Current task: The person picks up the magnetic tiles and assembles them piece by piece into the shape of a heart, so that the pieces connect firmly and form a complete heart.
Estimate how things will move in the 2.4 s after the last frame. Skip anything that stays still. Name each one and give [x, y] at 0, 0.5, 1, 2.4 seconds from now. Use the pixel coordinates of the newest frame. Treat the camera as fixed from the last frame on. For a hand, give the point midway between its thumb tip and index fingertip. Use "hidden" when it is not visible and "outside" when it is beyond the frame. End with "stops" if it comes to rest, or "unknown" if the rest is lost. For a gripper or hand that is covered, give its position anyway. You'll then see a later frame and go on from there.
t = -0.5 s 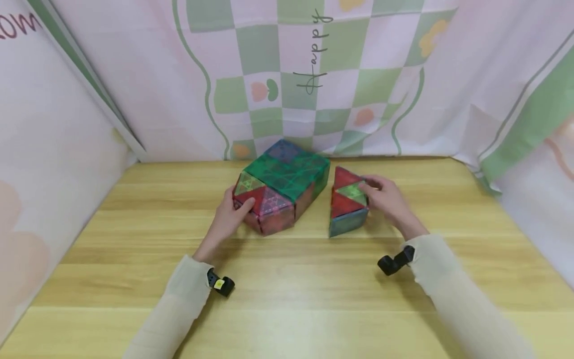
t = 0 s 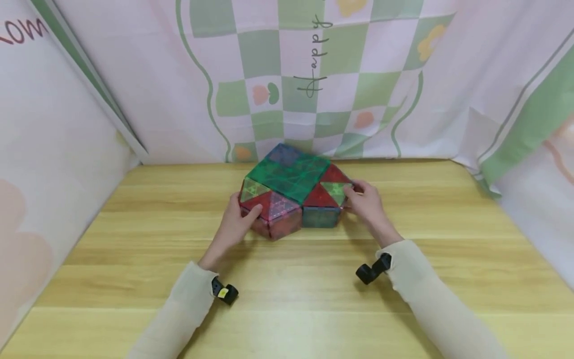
small red and green magnetic tile block: [327, 196] [329, 195] [328, 187] [322, 172]
left hand: [264, 198] [263, 180] [263, 190] [251, 166]
right hand: [358, 184] [351, 204] [349, 195] [330, 244]

